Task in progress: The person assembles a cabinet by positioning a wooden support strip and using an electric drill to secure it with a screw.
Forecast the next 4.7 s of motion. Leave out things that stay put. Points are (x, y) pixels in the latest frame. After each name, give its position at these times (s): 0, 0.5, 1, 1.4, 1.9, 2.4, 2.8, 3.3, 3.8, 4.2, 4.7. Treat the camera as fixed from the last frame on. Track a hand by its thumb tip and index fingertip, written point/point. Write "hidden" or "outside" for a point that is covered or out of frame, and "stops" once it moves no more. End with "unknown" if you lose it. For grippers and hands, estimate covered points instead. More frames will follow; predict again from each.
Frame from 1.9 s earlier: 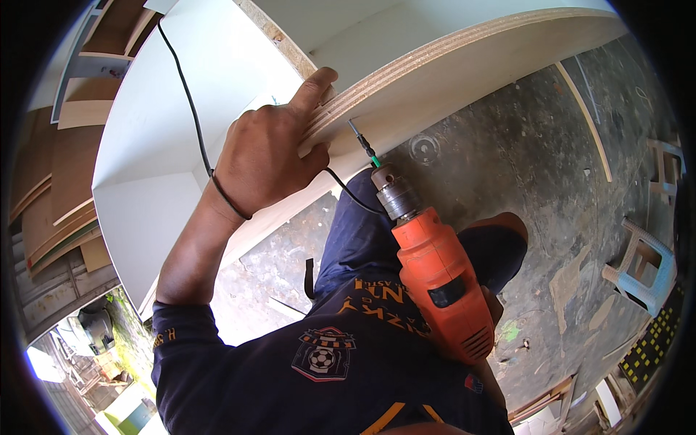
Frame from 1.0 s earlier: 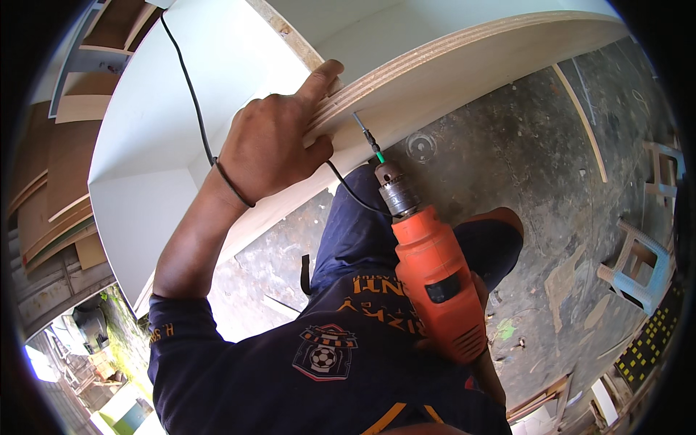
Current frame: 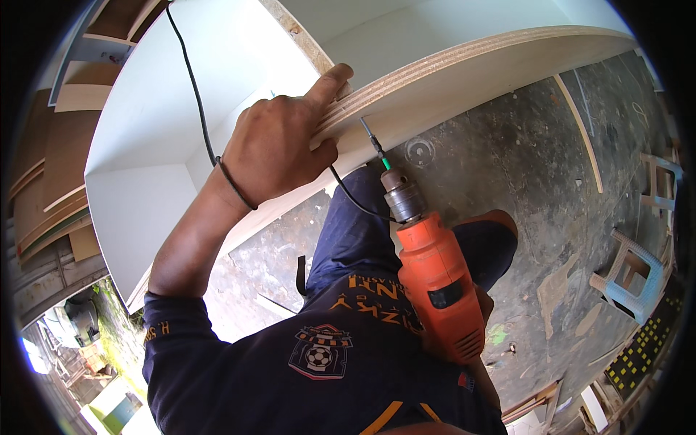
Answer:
right hand: (429, 322)/(459, 272) (436, 321)/(460, 274) (441, 314)/(461, 270) (445, 312)/(461, 271) (452, 307)/(463, 268) (455, 301)/(460, 265) (453, 299)/(453, 265) (453, 297)/(448, 265) (458, 290)/(449, 263) (469, 266)/(432, 259) (467, 275)/(445, 261)

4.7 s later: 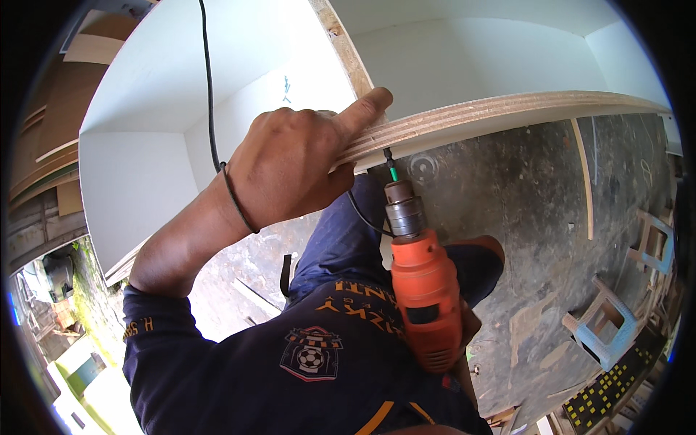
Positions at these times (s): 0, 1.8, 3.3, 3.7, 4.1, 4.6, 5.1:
orange electric drill: (423, 286) (440, 217) (426, 266) stops
left hand: (335, 162)/(374, 96) (316, 172)/(279, 158) (269, 326)/(269, 316) (414, 420)/(412, 415) (448, 368)/(444, 358) (500, 386)/(500, 376) (582, 414)/(582, 407)
right hand: (453, 306)/(434, 288) (442, 216)/(443, 207) (277, 425)/(281, 422) (276, 430)/(274, 426) outside outside outside

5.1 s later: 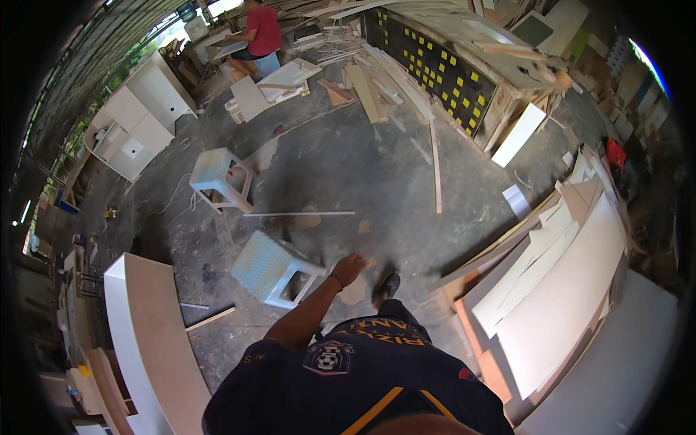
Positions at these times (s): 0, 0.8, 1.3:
left hand: (366, 265)/(362, 263) (378, 178)/(374, 178) (396, 217)/(398, 221)
right hand: (441, 360)/(440, 360) (496, 135)/(493, 137) (532, 91)/(539, 92)

